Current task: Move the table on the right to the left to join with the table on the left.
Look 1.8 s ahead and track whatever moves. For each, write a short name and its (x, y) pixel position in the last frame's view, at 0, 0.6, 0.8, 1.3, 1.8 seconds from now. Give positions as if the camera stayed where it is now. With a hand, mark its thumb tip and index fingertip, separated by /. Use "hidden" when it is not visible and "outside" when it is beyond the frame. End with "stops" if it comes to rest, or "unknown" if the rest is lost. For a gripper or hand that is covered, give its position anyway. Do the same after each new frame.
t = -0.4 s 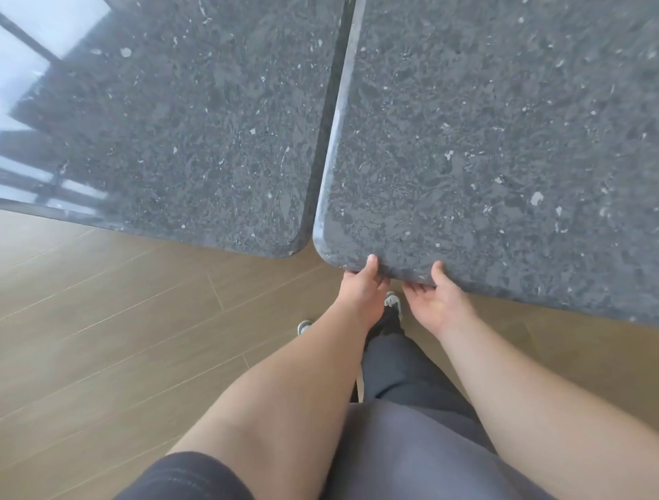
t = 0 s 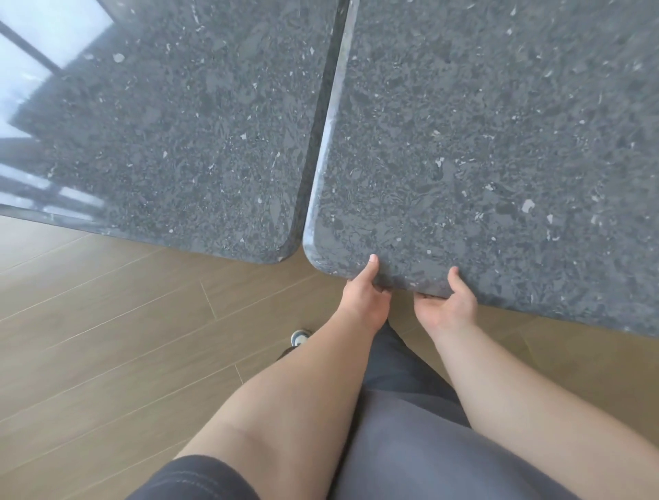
right hand: (442, 263)/(432, 260) (460, 267)/(436, 266) (456, 268)/(437, 268) stops

